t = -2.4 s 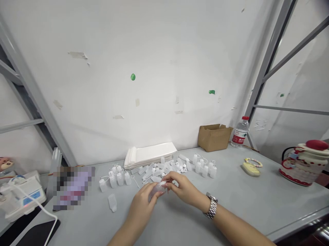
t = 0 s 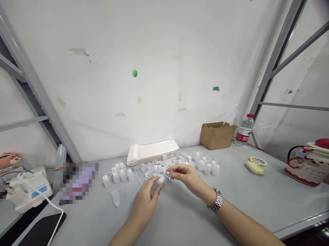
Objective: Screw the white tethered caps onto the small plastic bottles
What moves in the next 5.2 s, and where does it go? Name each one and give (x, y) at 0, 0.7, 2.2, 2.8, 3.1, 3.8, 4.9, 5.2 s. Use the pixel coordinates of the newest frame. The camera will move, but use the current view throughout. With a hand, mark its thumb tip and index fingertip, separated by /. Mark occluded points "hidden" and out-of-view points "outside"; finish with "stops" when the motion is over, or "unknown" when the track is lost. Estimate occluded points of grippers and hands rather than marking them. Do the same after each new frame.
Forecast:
left hand: (160, 185)/(161, 179) (162, 187)/(164, 181) (164, 185)/(167, 183) (165, 186)/(167, 184) (164, 186)/(166, 184) (164, 187)/(166, 190) (164, 187)/(166, 190) (161, 185)/(162, 182)
right hand: (171, 173)/(168, 172) (175, 168)/(170, 170) (171, 172)/(170, 176) (171, 172)/(169, 176) (171, 172)/(169, 176) (169, 173)/(169, 180) (168, 175)/(167, 178) (168, 176)/(165, 174)

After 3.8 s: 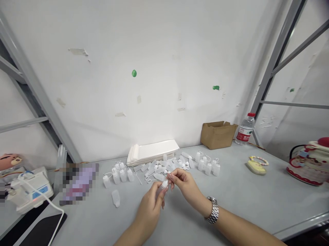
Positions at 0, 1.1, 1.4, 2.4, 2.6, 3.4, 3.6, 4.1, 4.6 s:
small translucent plastic bottle: (163, 186) (163, 185) (160, 184) (105, 187) (108, 185) (113, 186) stops
small plastic bottle with white cap: (106, 181) (106, 181) (106, 181) (106, 181) (106, 181) (106, 181) (106, 181) (102, 178) (98, 175)
white bottle cap: (166, 183) (165, 182) (162, 182) (105, 184) (108, 182) (112, 182) stops
left hand: (164, 188)/(167, 190) (164, 187)/(166, 190) (162, 185)/(162, 182) (110, 185)/(106, 185) (113, 184)/(108, 182) (104, 190)/(97, 179) (93, 187)/(95, 173) (103, 178)/(107, 173) (99, 175)/(101, 167)
right hand: (169, 173)/(169, 180) (168, 175)/(167, 179) (168, 176)/(165, 174) (171, 170)/(169, 169) (171, 171)/(168, 169) (171, 170)/(168, 170) stops

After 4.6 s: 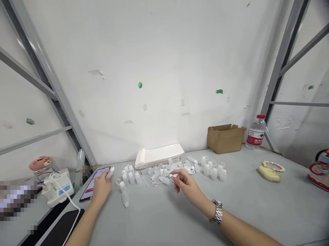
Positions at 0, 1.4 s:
small plastic bottle with white cap: (110, 174) (119, 177)
left hand: (111, 176)/(112, 169) (119, 184)/(120, 173)

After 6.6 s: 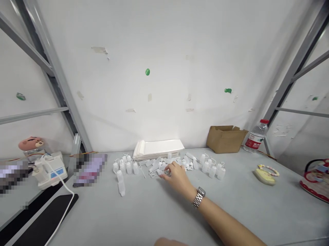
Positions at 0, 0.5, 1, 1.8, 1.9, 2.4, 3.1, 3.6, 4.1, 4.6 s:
small translucent plastic bottle: (161, 172) (161, 172) (162, 170) (170, 169) (169, 169) (167, 171) (160, 168) stops
thin white plastic tether strap: hidden hidden hidden (158, 175) (159, 173) (152, 163) (153, 157) (154, 164) (152, 163) (158, 166)
right hand: (161, 174)/(165, 172) (163, 177)/(166, 175) (165, 173)/(167, 174) (167, 165)/(168, 170) (167, 165)/(168, 169) (165, 168)/(168, 171) (162, 173)/(166, 173) stops

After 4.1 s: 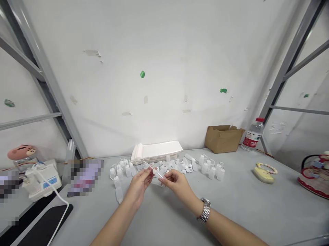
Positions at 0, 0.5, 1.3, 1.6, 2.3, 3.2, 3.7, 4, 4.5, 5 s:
small translucent plastic bottle: (159, 174) (160, 174) (159, 174) (158, 173) (160, 172) (149, 172) (147, 170) (161, 178) (165, 180) (167, 183)
white bottle cap: hidden hidden hidden hidden hidden (172, 175) (171, 170) (171, 166) (168, 172) (169, 177)
thin white plastic tether strap: (150, 167) (156, 170) (161, 168) (160, 168) (160, 165) (148, 161) (153, 161) (167, 172) (171, 177) (176, 181)
left hand: (153, 168)/(154, 167) (156, 169)/(157, 168) (157, 169)/(160, 167) (155, 167)/(158, 165) (162, 172)/(163, 166) (145, 167)/(146, 166) (151, 167)/(151, 167) (167, 178)/(165, 175) (172, 185)/(169, 177) (172, 186)/(175, 190)
right hand: (160, 179)/(165, 179) (161, 177)/(165, 178) (163, 175)/(164, 179) (163, 176)/(163, 179) (165, 176)/(164, 179) (173, 178)/(171, 177) (172, 173)/(170, 176) (172, 165)/(170, 166) (167, 171)/(166, 171) (170, 175)/(169, 176)

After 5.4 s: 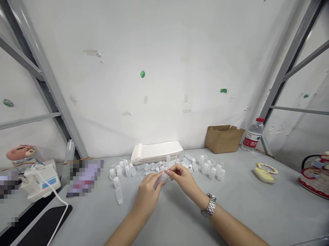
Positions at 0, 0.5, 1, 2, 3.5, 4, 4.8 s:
thin white plastic tether strap: (171, 179) (171, 191) (169, 191) (169, 187) (173, 175) (172, 170) (170, 168)
left hand: (163, 182)/(165, 173) (160, 182)/(167, 174) (159, 180)/(166, 172) (159, 181)/(164, 173) (169, 177)/(167, 177) (164, 174)/(166, 183) (157, 179)/(164, 168)
right hand: (166, 170)/(168, 174) (166, 175)/(171, 184) (166, 176)/(166, 177) (166, 173)/(169, 179) (172, 168)/(170, 167) (175, 166)/(172, 161) (174, 167)/(173, 170)

